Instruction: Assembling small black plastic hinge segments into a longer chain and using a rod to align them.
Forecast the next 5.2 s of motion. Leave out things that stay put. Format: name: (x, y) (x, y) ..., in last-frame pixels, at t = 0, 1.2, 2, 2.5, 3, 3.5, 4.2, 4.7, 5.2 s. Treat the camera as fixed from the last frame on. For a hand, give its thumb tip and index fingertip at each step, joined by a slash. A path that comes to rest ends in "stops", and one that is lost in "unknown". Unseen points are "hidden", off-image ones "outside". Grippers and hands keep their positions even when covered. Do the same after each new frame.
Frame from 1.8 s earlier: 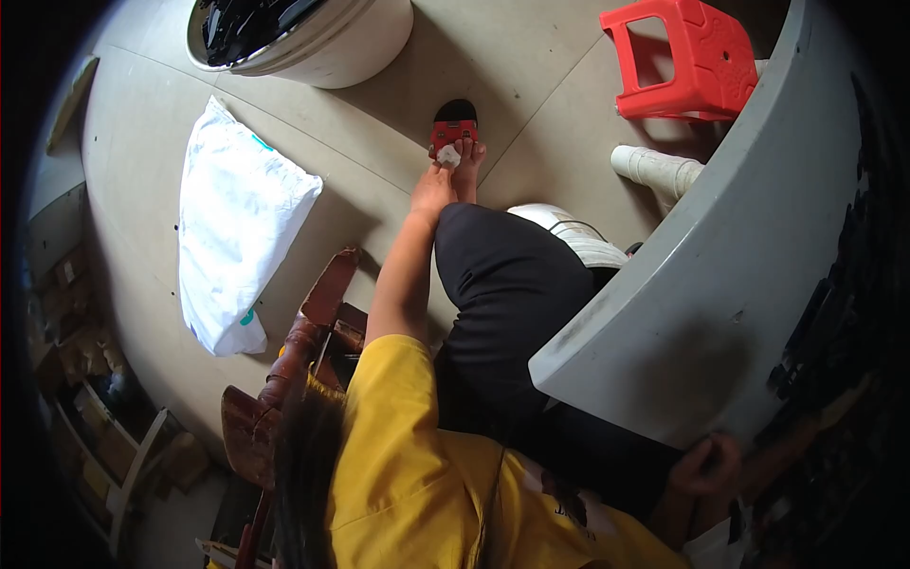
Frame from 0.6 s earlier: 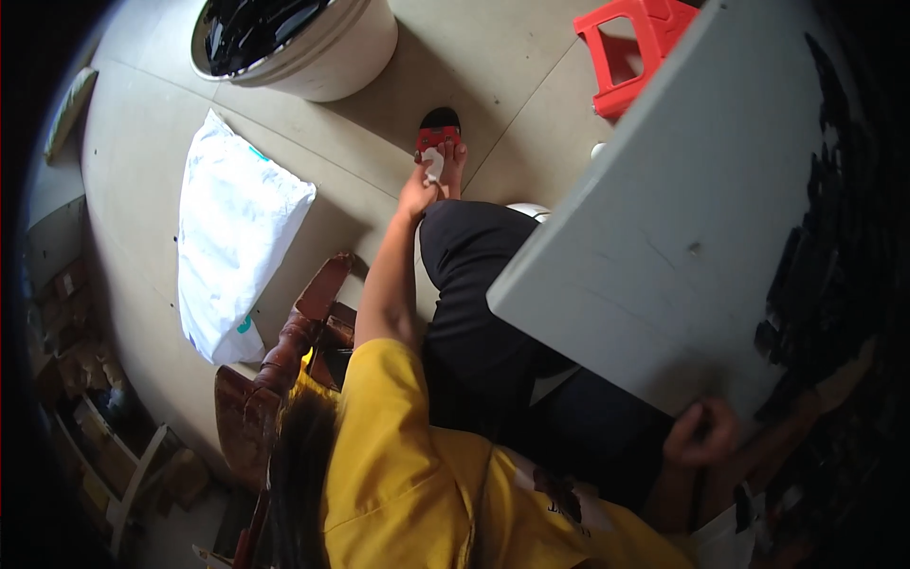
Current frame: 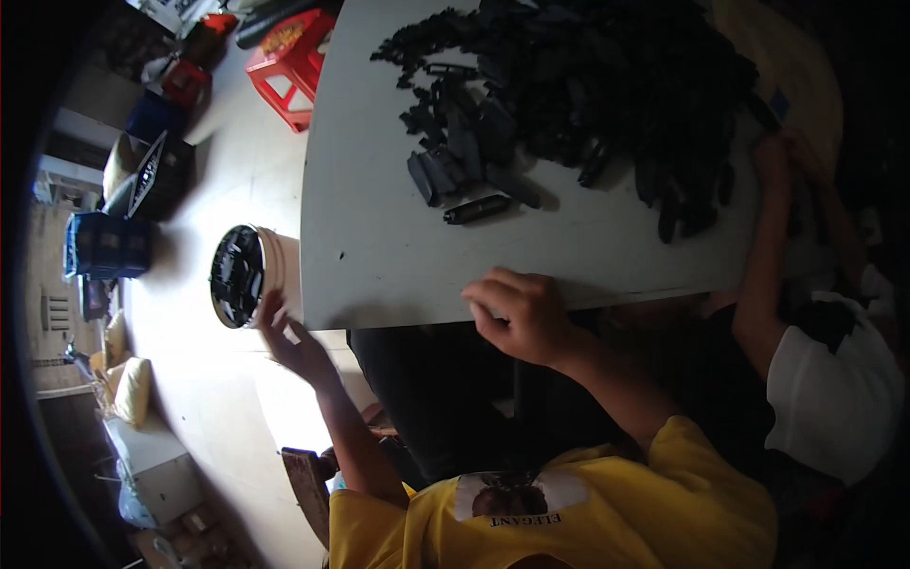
long black plastic segment: (476, 209) (473, 221) (495, 261) (501, 268) (491, 271) (494, 271) (500, 269) (500, 269) (490, 273)
long black plastic segment: (513, 186) (519, 217) (489, 246) (495, 252) (486, 257) (488, 257) (491, 252) (491, 252) (485, 258)
long black plastic segment: (421, 179) (421, 179) (421, 179) (421, 179) (421, 179) (421, 179) (421, 179) (411, 181) (406, 193)
small black plastic clip: hidden hidden (546, 165) (542, 216) (504, 239) hidden hidden hidden hidden
small black plastic clip: hidden hidden hidden hidden hidden hidden (544, 181) (553, 207) (506, 251)
left hand: (294, 309)/(278, 286) (471, 220)/(465, 203) (492, 264)/(487, 216) (495, 274)/(491, 216) (496, 279)/(490, 212) (496, 280)/(489, 212) (480, 251)/(467, 209) (419, 196)/(392, 184) (495, 282)/(487, 241)
right hand: (485, 295)/(478, 289) (530, 219)/(539, 221) (544, 194)/(546, 167) (546, 223)/(537, 208) (514, 253)/(511, 242) (512, 246)/(507, 245) (549, 184)/(549, 169) (553, 213)/(552, 208) (510, 258)/(513, 253)

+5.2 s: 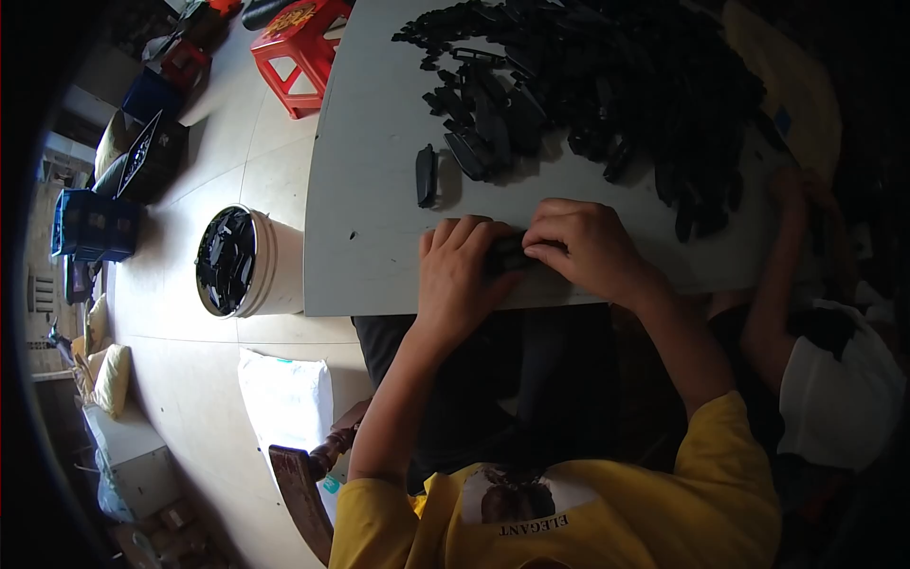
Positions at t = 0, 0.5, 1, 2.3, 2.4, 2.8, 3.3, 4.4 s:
long black plastic segment: (425, 175) (425, 175) (425, 175) (414, 205) (437, 214) (503, 224) (514, 238) (517, 238)
small black plastic clip: hidden hidden hidden (572, 140) (580, 147) (583, 181) (513, 220) hidden
left hand: (511, 274)/(507, 231) (515, 274)/(512, 231) (516, 275)/(513, 232) (422, 223)/(409, 215) (440, 229)/(427, 216) (502, 242)/(489, 194) (522, 276)/(510, 216) (516, 263)/(504, 180)
right hand: (530, 249)/(533, 245) (533, 263)/(540, 253) (538, 248)/(545, 243) (575, 152)/(576, 133) (579, 156)/(581, 139) (581, 184)/(581, 175) (525, 219)/(523, 215) (551, 204)/(547, 194)

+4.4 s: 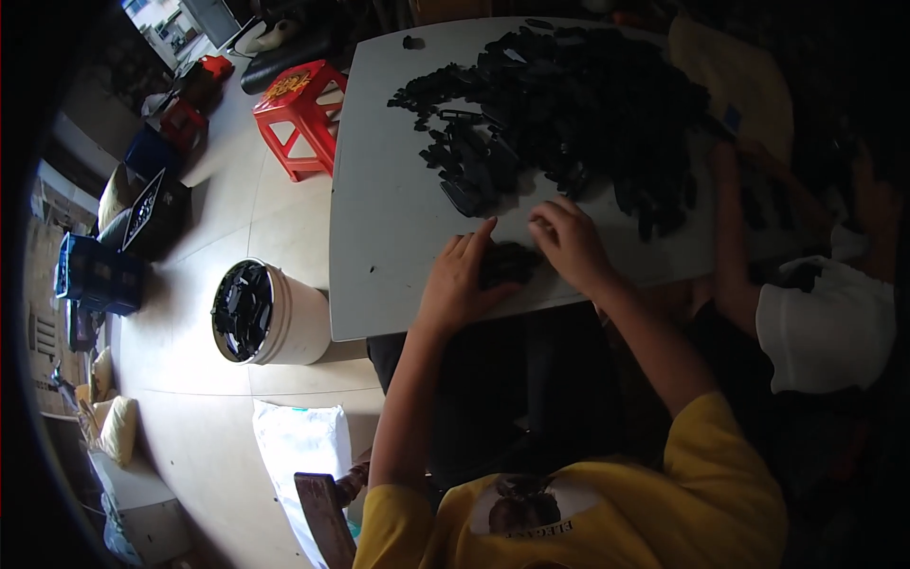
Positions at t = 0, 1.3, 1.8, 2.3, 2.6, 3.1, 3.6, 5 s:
long black plastic segment: hidden (478, 239) (469, 244) (472, 247) (477, 247) (489, 247) (490, 248) (489, 255)
long black plastic segment: hidden (486, 215) (486, 215) (486, 215) (486, 215) (508, 202) (481, 238) (473, 245)
left hand: (508, 282)/(490, 213) (468, 245)/(467, 228) (472, 253)/(469, 235) (475, 254)/(472, 237) (476, 255)/(473, 238) (477, 249)/(475, 229) (467, 244)/(474, 222) (470, 246)/(472, 229)
right hand: (530, 229)/(527, 220) (551, 213)/(553, 202) (499, 241)/(491, 235) (487, 239)/(491, 235) (493, 227)/(498, 223) (498, 204)/(497, 180) (529, 197)/(532, 186) (487, 230)/(493, 225)

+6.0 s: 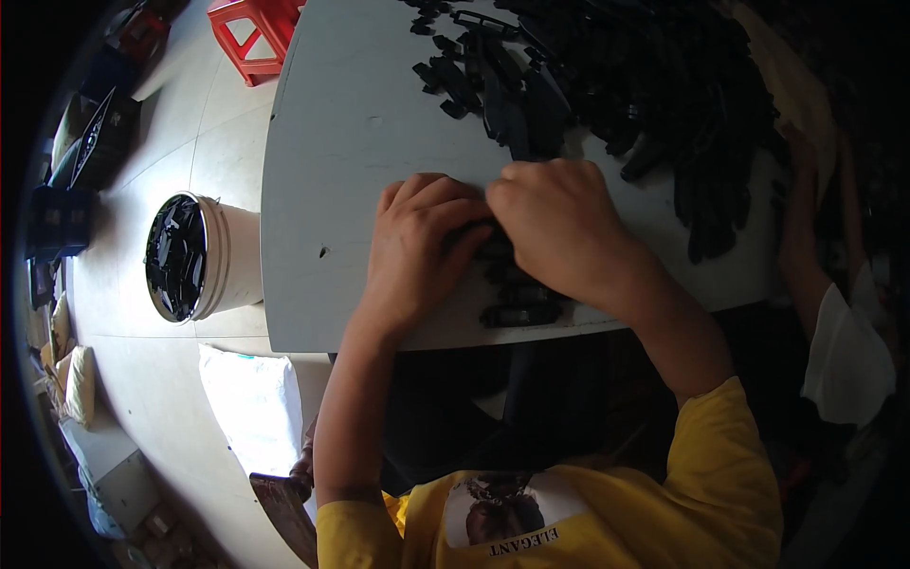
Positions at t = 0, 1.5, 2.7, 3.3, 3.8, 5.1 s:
long black plastic segment: (473, 228) (494, 218) (498, 219) (478, 220) hidden hidden
long black plastic segment: hidden (532, 172) (498, 200) (465, 200) hidden hidden
small black plastic clip: hidden hidden (567, 187) (485, 189) hidden hidden
left hand: (477, 230)/(484, 209) (478, 219)/(489, 184) (457, 206)/(474, 181) (457, 208)/(465, 184) (474, 212)/(486, 183) (531, 283)/(532, 207)
right hand: (504, 206)/(507, 206) (547, 186)/(548, 161) (564, 198)/(569, 174) (501, 205)/(498, 192) (521, 204)/(516, 194) (562, 227)/(571, 228)

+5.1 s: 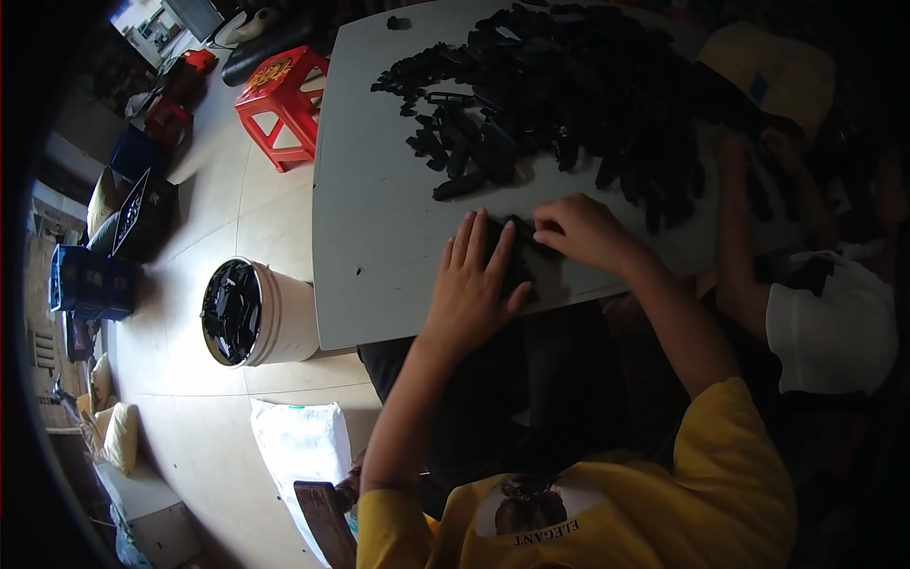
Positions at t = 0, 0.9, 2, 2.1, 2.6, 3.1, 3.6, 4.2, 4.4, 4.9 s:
long black plastic segment: (500, 296) (500, 296) (500, 296) (500, 296) (500, 296) (500, 296) (500, 296) (500, 296) (500, 296) (459, 281)
left hand: (521, 283)/(506, 222) (514, 302)/(524, 244) (313, 162)/(339, 132) (314, 160)/(340, 131) (324, 154)/(341, 131) (330, 156)/(345, 133) (323, 144)/(341, 122) (470, 172)/(477, 165) (507, 233)/(519, 222) (528, 336)/(547, 282)
right hand: (537, 235)/(545, 235) (534, 247)/(541, 249) (420, 120)/(404, 91) (423, 119)/(405, 95) (421, 121)/(413, 112) (431, 102)/(423, 100) (535, 187)/(526, 179) (555, 211)/(545, 197) (559, 215)/(548, 197) (571, 212)/(557, 195)

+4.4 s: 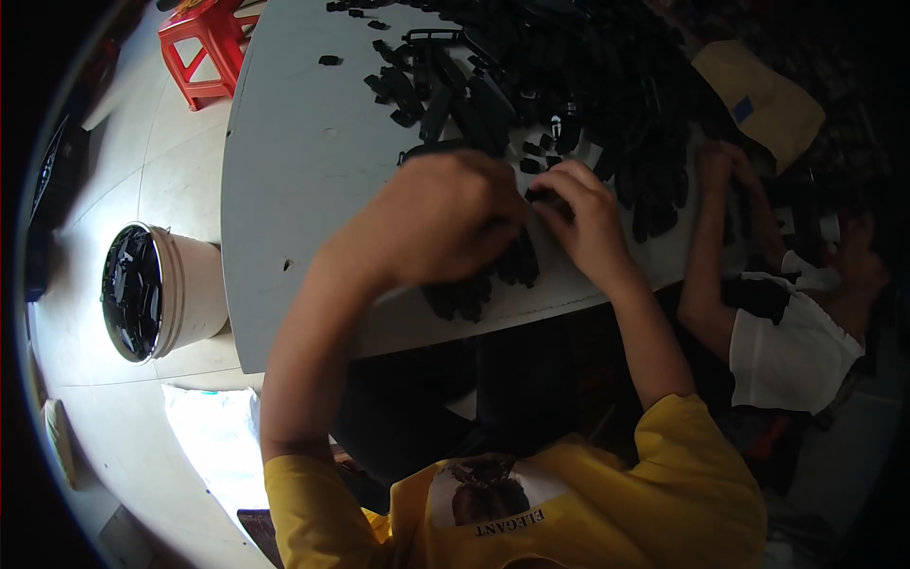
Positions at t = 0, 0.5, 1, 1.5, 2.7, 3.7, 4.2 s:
long black plastic segment: (441, 300) (413, 260) (416, 260) (419, 256) (419, 256) hidden hidden
long black plastic segment: (463, 257) (450, 241) (453, 246) (461, 244) (464, 240) (457, 234) (461, 232)
long black plastic segment: (506, 263) (496, 220) (497, 223) (501, 221) (500, 220) (497, 230) (504, 231)
long black plastic segment: (525, 256) (516, 231) (521, 233) (523, 228) (531, 228) (535, 246) (535, 246)
small black plastic clip: (535, 195) (537, 202) (529, 220) hidden (534, 220) (541, 217) (518, 215)
left hand: (499, 228)/(516, 215) (508, 353)/(530, 287) (498, 339)/(527, 283) (498, 329)/(518, 286) (509, 305)/(538, 269) (518, 327)/(492, 287) (513, 322)/(479, 293)
right hand: (542, 202)/(535, 180) (556, 201)/(545, 180) (542, 228)/(536, 214) (551, 242)/(555, 250) (548, 238)/(539, 220) (568, 218)/(555, 194) (529, 219)/(516, 202)

